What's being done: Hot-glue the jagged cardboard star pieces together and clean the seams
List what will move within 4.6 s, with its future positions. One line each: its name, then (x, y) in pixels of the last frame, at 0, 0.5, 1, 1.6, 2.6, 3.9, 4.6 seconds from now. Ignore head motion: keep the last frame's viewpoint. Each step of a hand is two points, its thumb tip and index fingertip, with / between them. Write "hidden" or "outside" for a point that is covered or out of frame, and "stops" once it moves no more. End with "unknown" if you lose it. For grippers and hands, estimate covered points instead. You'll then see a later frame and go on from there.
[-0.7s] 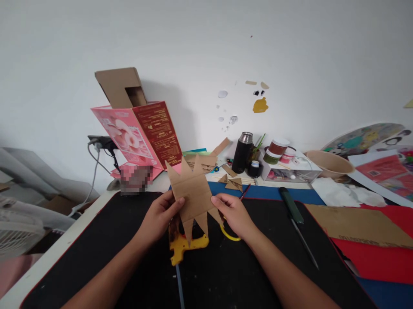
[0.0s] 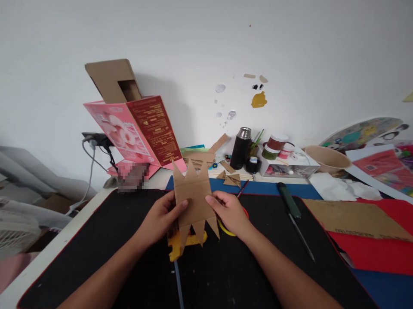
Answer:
jagged brown cardboard piece: (193, 199) (194, 203) (196, 201) (190, 206) (193, 215) (193, 228) (198, 186)
left hand: (190, 200)/(191, 195) (191, 201)/(192, 198) (190, 200)/(189, 204) (191, 203)/(192, 199) (197, 211)/(195, 204) (199, 205)/(196, 212) (185, 200)/(186, 196)
right hand: (204, 195)/(210, 208) (203, 197)/(206, 207) (204, 196)/(208, 205) (199, 203)/(201, 208) (200, 202)/(203, 206) (197, 205)/(197, 207) (207, 195)/(211, 197)

